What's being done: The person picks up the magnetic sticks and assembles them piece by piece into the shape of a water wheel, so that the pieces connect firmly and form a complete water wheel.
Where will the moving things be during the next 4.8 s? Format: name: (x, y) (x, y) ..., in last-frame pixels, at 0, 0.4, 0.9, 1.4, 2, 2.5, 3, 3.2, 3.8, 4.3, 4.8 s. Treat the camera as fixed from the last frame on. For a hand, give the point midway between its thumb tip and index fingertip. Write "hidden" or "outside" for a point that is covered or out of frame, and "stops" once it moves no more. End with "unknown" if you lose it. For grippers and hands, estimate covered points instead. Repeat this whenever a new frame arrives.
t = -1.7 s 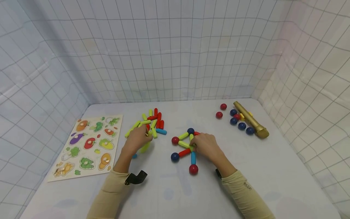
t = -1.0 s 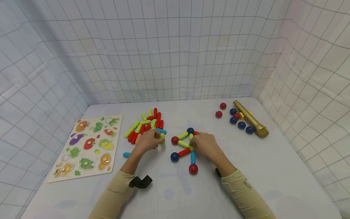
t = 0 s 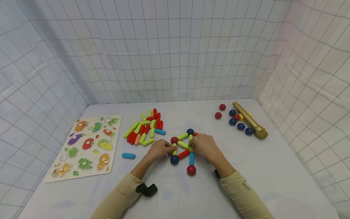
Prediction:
lime green magnetic stick: (175, 150) (174, 148) (174, 147) (180, 138) (180, 139) (180, 138) (180, 138) (180, 138) (192, 136) stops
light blue magnetic stick: (129, 156) (129, 156) (131, 156) (164, 151) (172, 154) (172, 152) (171, 151) (172, 151) (178, 138) stops
lime green magnetic stick: (148, 142) (148, 142) (148, 142) (148, 142) (148, 142) (148, 142) (150, 140) (151, 140) (160, 145) (170, 153) (172, 154)
left hand: (170, 150) (160, 145) (128, 158) (158, 148) (168, 152) (168, 151) (147, 140) (146, 141) (155, 141) (166, 152) (167, 153)

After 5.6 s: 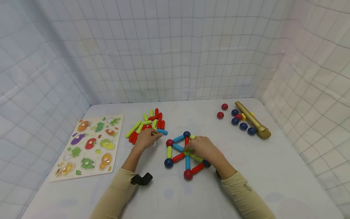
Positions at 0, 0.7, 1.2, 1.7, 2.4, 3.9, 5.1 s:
lime green magnetic stick: (192, 137) hidden hidden hidden hidden (202, 139) (202, 139)
light blue magnetic stick: (179, 139) (193, 135) (195, 134) (195, 134) (194, 134) (187, 133) (184, 133)
lime green magnetic stick: (170, 152) (178, 141) (181, 138) (181, 138) (180, 138) (174, 140) (173, 142)
lime green magnetic stick: hidden hidden (172, 151) (175, 153) (175, 153) (174, 156) (176, 159)
light blue magnetic stick: (162, 131) (162, 131) (162, 131) (162, 131) (162, 131) (175, 128) (190, 143)
left hand: (156, 136) (150, 132) (165, 146) (170, 151) (170, 153) (171, 131) (166, 149)
right hand: (182, 154) (186, 149) (187, 149) (187, 150) (187, 150) (202, 146) (239, 126)

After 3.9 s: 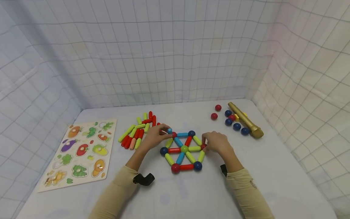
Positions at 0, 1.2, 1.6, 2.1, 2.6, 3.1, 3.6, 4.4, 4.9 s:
light blue magnetic stick: (170, 131) (185, 146) stops
dark blue magnetic ball: (245, 131) hidden (241, 133) (189, 136) (186, 138) stops
lime green magnetic stick: (138, 144) (138, 144) (138, 144) (138, 144) (138, 144) (139, 140) (141, 137) (182, 129) (181, 129)
red magnetic stick: (141, 134) (141, 134) (141, 134) (141, 134) (141, 134) (141, 134) (141, 134) (141, 134) (148, 140)
left hand: (166, 134) (161, 152) (163, 156) (163, 155) (157, 151) (134, 141) (138, 137) (173, 125) (143, 142)
right hand: (198, 148) (233, 127) (232, 132) (183, 137) (180, 140) stops

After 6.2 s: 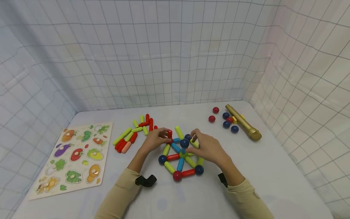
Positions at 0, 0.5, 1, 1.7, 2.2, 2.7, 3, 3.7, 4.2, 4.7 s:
magnetic stick wheel assembly: (183, 155) (184, 152) (183, 149) (183, 149) (183, 149) (184, 148) (183, 149) (184, 146) stops
light blue magnetic stick: (177, 140) (174, 140) (169, 140) (169, 141) (169, 141) (169, 141) (169, 141) (175, 134) (178, 132) (178, 132)
lime green magnetic stick: (166, 150) (166, 152) (167, 156) (168, 156) (168, 156) (168, 156) (168, 156) (167, 146) (167, 140) (168, 140)
lime green magnetic stick: (170, 167) (175, 167) (183, 166) (183, 166) (183, 166) (183, 166) (183, 166) (177, 160) (169, 156) (169, 156)
light blue magnetic stick: (183, 151) (184, 147) (183, 144) (183, 145) (183, 145) (183, 145) (183, 145) (186, 140) stops
dark blue magnetic ball: (184, 144) (185, 140) (184, 136) (184, 137) (184, 136) (184, 135) (184, 134) (188, 132) stops
red magnetic stick: (170, 134) (164, 137) (160, 141) (161, 142) (161, 142) (162, 143) (163, 142) (168, 132) (172, 127) (172, 126)
dark blue magnetic ball: (235, 129) (235, 129) (211, 125) (171, 118) (163, 130) (162, 135) (162, 134) (168, 125) (172, 121) (173, 120)
red magnetic stick: (155, 127) (155, 127) (155, 127) (155, 127) (155, 127) (155, 127) (155, 127) (155, 127) (159, 128) (163, 129)
left hand: (165, 136) (160, 142) (159, 146) (159, 147) (159, 147) (160, 147) (159, 147) (162, 136) (154, 129) (159, 129)
right hand: (183, 148) (195, 160) unknown

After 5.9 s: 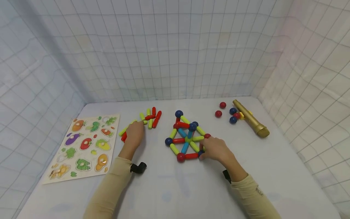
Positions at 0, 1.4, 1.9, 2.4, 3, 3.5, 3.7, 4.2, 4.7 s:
lime green magnetic stick: (201, 131) (201, 131) (201, 131) hidden hidden (205, 135) (207, 144) hidden hidden
lime green magnetic stick: (173, 133) (173, 133) (173, 133) (173, 133) (176, 131) (178, 130) (182, 127) (182, 126) hidden
lime green magnetic stick: (174, 149) (174, 149) (174, 149) (174, 149) (174, 149) (173, 143) (172, 136) stops
lime green magnetic stick: (185, 120) (185, 120) (185, 120) (185, 120) (185, 120) (190, 119) (193, 121) stops
red magnetic stick: (178, 120) (178, 120) (178, 120) (178, 120) (178, 120) (185, 118) hidden hidden hidden
dark blue magnetic ball: (179, 114) (179, 114) (179, 114) (179, 114) (179, 114) (188, 112) (195, 114) stops
red magnetic stick: hidden (169, 136) (169, 136) (170, 136) (170, 137) (172, 130) (175, 124) stops
dark blue magnetic ball: (233, 120) hidden (209, 109) (173, 125) (170, 130) (173, 123) (176, 117) stops
pink magnetic stick: (133, 140) (133, 140) (133, 140) (133, 140) (133, 140) (133, 140) (133, 140) (150, 132) (166, 126)
left hand: (136, 128) (165, 139) (166, 139) (166, 139) (166, 139) (167, 133) (168, 127) (137, 133) (164, 127)

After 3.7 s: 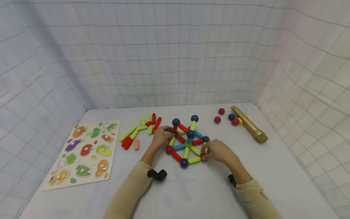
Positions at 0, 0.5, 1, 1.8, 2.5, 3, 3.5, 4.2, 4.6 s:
pink magnetic stick: (137, 145) (151, 138) (167, 130) (179, 132) stops
red magnetic stick: (129, 144) (129, 144) (129, 144) (133, 141) (137, 139) (165, 138) (166, 140) stops
red magnetic ball: (217, 120) (217, 120) (217, 120) (217, 120) (217, 120) (217, 120) (217, 120) (213, 122) (186, 114)
left hand: (168, 132) (138, 139) (164, 132) (135, 135) (136, 138) (160, 138) (164, 143) stops
right hand: (196, 157) (193, 159) (191, 160) (192, 161) (192, 160) (192, 160) (205, 140) (209, 120) (183, 114)

